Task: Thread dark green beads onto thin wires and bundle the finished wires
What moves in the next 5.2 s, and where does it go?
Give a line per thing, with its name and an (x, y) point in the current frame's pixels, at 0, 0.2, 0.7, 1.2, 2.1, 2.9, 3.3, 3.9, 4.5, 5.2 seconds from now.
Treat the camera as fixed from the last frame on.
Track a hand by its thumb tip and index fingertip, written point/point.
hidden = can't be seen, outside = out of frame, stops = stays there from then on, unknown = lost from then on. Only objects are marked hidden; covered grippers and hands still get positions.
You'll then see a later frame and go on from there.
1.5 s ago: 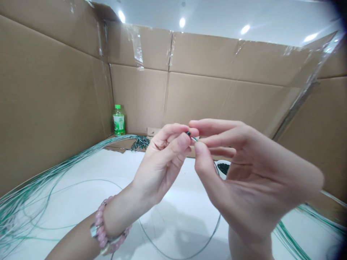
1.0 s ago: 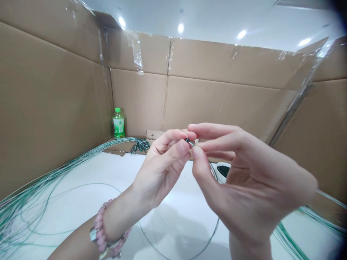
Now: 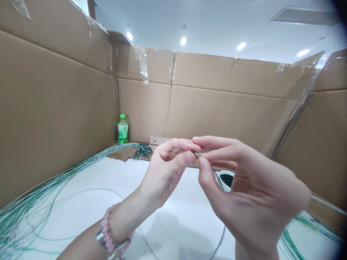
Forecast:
green and white wire pair: (219, 246) (220, 247) (219, 246) (219, 248) (218, 247) (185, 244) (182, 241) (184, 239) (177, 235) (174, 237)
dark green bead: (194, 152) (195, 152) (196, 153) (195, 153) (196, 154) (193, 144) (192, 144) (196, 148) (193, 146) (201, 170)
left hand: (201, 151)/(196, 151) (202, 151)/(197, 152) (200, 155)/(196, 152) (202, 152)/(196, 152) (203, 157)/(197, 154) (193, 144)/(194, 144) (193, 144)/(197, 144) (198, 148)/(201, 147) (195, 147)/(196, 148) (188, 143)/(188, 147)
right hand: (199, 158)/(200, 166) (200, 158)/(200, 164) (202, 161)/(199, 164) (203, 157)/(203, 168) (202, 161)/(201, 168) (196, 151)/(194, 155) (202, 152)/(198, 153) (207, 154)/(198, 158) (201, 149)/(196, 154) (195, 165)/(195, 167)

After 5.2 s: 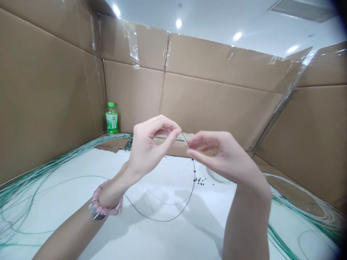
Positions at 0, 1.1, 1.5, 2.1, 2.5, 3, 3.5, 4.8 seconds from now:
green and white wire pair: (165, 221) (219, 213) (210, 224) (206, 223) (206, 219) (206, 218) (210, 220) (202, 218)
dark green bead: hidden hidden hidden (176, 133) (179, 136) (181, 138) (184, 146) (181, 139)
right hand: (188, 154)/(188, 156) (211, 129)/(213, 136) (207, 129)/(208, 138) (187, 144)/(187, 150) (188, 148)/(188, 156) (189, 147)/(189, 156) (194, 151)/(189, 161) (190, 150)/(187, 155)

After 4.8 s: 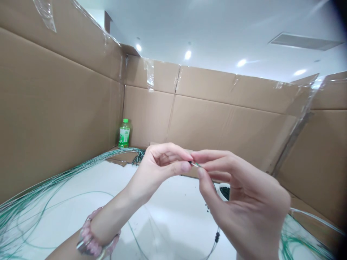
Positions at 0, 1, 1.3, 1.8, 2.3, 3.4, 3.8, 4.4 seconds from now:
green and white wire pair: (211, 251) (198, 254) (179, 259) (172, 259) outside (172, 259) (170, 259) outside
dark green bead: (190, 162) (192, 162) (191, 156) (189, 151) (190, 153) (191, 154) (189, 154) (186, 152)
left hand: (195, 165)/(191, 161) (198, 172)/(198, 162) (192, 158)/(194, 156) (191, 153)/(191, 151) (192, 155)/(193, 153) (193, 156)/(193, 155) (190, 155)/(193, 155) (185, 150)/(186, 155)
right hand: (198, 173)/(196, 179) (197, 169)/(193, 174) (195, 163)/(192, 164) (201, 158)/(195, 164) (200, 160)/(193, 166) (200, 159)/(194, 167) (195, 160)/(190, 164) (189, 155)/(188, 157)

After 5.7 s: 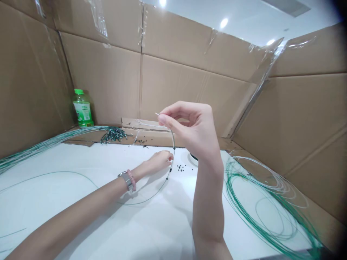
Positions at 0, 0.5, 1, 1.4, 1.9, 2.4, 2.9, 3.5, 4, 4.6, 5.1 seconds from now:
green and white wire pair: (152, 198) (170, 194) (147, 211) (120, 221) (117, 218) (115, 218) (111, 212) (112, 219) (120, 217) (116, 215) (114, 215)
dark green bead: (174, 148) (186, 150) hidden hidden hidden hidden hidden hidden hidden hidden hidden
dark green bead: hidden hidden hidden (137, 107) (140, 112) (141, 111) (141, 112) (142, 113) (147, 120) (141, 121) (140, 117)
right hand: (159, 117)/(160, 125) (166, 117)/(167, 126) (164, 114)/(165, 122) (154, 114)/(147, 118) (147, 122)/(141, 122) (146, 123)/(140, 120) (146, 119)/(135, 114) (149, 120)/(142, 124) (157, 123)/(149, 133) (148, 124)/(141, 128) (145, 125)/(138, 122)

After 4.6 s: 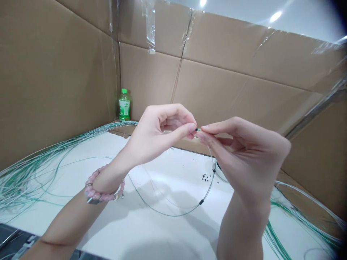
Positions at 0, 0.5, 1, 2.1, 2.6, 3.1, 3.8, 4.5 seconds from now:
green and white wire pair: (176, 215) (173, 214) (174, 214) (203, 222) (264, 247) (225, 230) (184, 225) (182, 225)
dark green bead: (196, 129) (196, 126) (205, 155) (230, 169) (275, 177) hidden hidden hidden
dark green bead: hidden hidden hidden hidden hidden (212, 135) (198, 120) (198, 123)
right hand: (202, 133)/(202, 138) (198, 133)/(198, 132) (198, 133)/(197, 137) (216, 136)/(217, 147) (259, 135)/(265, 149) (244, 124)/(246, 134) (201, 134)/(201, 132) (202, 135)/(202, 134)

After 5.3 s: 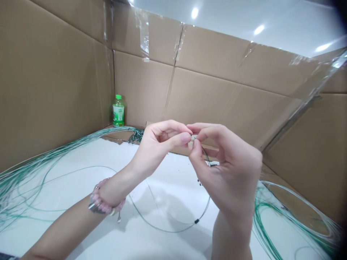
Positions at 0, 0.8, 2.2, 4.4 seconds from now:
green and white wire pair: (175, 232) (173, 227) (177, 221) hidden
left hand: (192, 134)/(192, 137) (191, 136)/(193, 136) (189, 141)/(191, 144) unknown

